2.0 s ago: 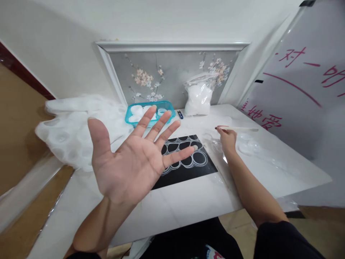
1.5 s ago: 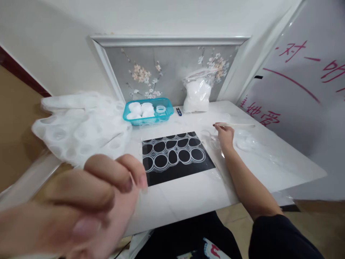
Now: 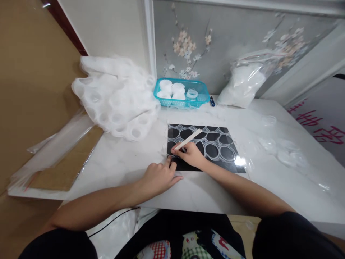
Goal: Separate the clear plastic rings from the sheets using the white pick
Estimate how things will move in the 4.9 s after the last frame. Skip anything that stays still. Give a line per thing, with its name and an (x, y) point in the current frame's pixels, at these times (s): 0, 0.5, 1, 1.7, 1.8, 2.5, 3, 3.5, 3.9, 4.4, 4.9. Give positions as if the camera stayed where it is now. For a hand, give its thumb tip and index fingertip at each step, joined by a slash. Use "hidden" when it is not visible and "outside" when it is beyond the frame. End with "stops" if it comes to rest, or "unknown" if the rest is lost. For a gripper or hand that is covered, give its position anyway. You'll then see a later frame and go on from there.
white pick: (187, 140) (189, 145) (247, 118) (205, 146) (205, 147) (218, 130) (220, 146) (220, 147) (209, 162) (245, 147) (235, 150)
left hand: (180, 177)/(172, 165) (182, 177)/(172, 165) (180, 172)/(171, 163) (187, 179)/(179, 166) (187, 179)/(178, 166) (186, 177)/(177, 166) (201, 182)/(196, 165) (203, 178)/(195, 162) (204, 182)/(195, 163) (211, 183)/(204, 165) (217, 179)/(207, 162)
right hand: (173, 150)/(172, 152) (173, 153)/(171, 155) (216, 115)/(210, 115) (186, 152)/(184, 154) (186, 152)/(184, 154) (208, 127)/(203, 127) (202, 152)/(200, 154) (201, 151)/(199, 152) (202, 154)/(195, 152) (223, 146)/(219, 147) (215, 151)/(211, 152)

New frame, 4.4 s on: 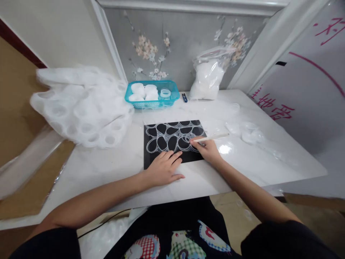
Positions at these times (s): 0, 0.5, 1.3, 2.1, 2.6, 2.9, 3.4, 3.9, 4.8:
white pick: (210, 138) (204, 142) (220, 136) (214, 152) (279, 110) (282, 121) (280, 115) (294, 106) hidden
clear plastic sheet with ring cutouts: (175, 137) (176, 138) (176, 137) (176, 137) (178, 135) (177, 137) (218, 91) hidden hidden
left hand: (185, 177)/(180, 161) (191, 171)/(184, 158) (194, 173)/(189, 159) (200, 171)/(195, 157) (188, 155)/(190, 140) (170, 124)/(170, 117) (230, 74)/(225, 80) (209, 136)/(207, 127) (154, 126)/(152, 140)
right hand: (193, 140)/(191, 142) (187, 147)/(184, 148) (207, 138)/(206, 143) (201, 151)/(196, 152) (251, 101)/(249, 104) (259, 108)/(260, 110) (290, 105)/(293, 106) (258, 106)/(255, 106) (172, 73)/(162, 85)

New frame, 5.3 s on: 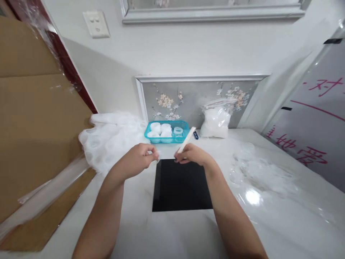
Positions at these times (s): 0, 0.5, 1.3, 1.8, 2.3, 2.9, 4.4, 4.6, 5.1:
white pick: (185, 142) (173, 172) stops
bunch of clear plastic rings: (166, 154) (163, 143) (178, 155) (173, 167) (171, 172) (176, 163) (165, 155) (166, 153) (171, 158)
left hand: (164, 156)/(157, 163) (159, 139)/(157, 146) (174, 181)/(169, 201) (173, 195)/(167, 211) unknown

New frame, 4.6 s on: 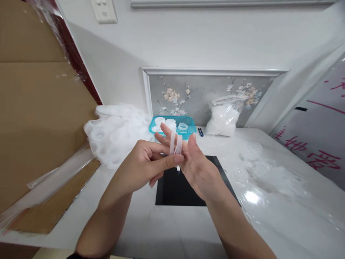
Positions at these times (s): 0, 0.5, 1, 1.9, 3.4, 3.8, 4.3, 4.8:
bunch of clear plastic rings: (176, 146) (181, 151) (195, 149) (192, 135) (184, 153) (182, 153) (178, 138) (184, 140)
left hand: (184, 157)/(177, 170) (188, 174)/(182, 181) (189, 188)/(190, 175) (174, 154)/(175, 139) (165, 194)/(181, 184) (165, 196)/(181, 183) (163, 148)/(170, 133) (173, 157)/(182, 155)
right hand: (193, 129)/(159, 125) (203, 123)/(166, 125) (252, 113)/(186, 122) (253, 118)/(180, 118) (251, 115)/(176, 125) (239, 121)/(176, 130) (193, 137)/(181, 160) (180, 132)/(179, 136)

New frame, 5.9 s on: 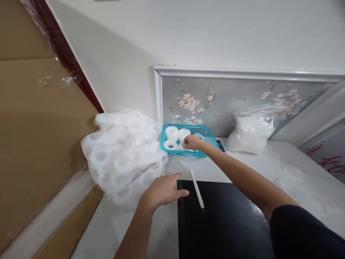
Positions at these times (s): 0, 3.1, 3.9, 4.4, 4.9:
left hand: (189, 191)/(181, 174) (189, 144)/(185, 141) (169, 138)/(170, 134) (169, 144)/(167, 138) (170, 140)/(168, 139)

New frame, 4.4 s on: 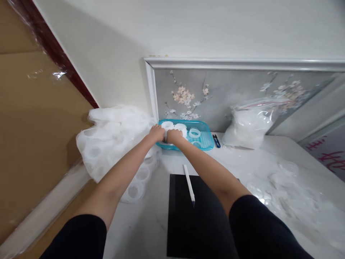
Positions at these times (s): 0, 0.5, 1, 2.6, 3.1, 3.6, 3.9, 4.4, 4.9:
left hand: (163, 140)/(162, 134) (164, 136)/(163, 135) (169, 130)/(170, 126) (179, 129)/(178, 125) (181, 126)/(179, 125) (180, 128)/(177, 122) (176, 126)/(179, 123) (178, 132)/(178, 128) (175, 135)/(179, 129)
right hand: (167, 140)/(169, 135) (167, 138)/(168, 135) (180, 126)/(183, 122) unknown

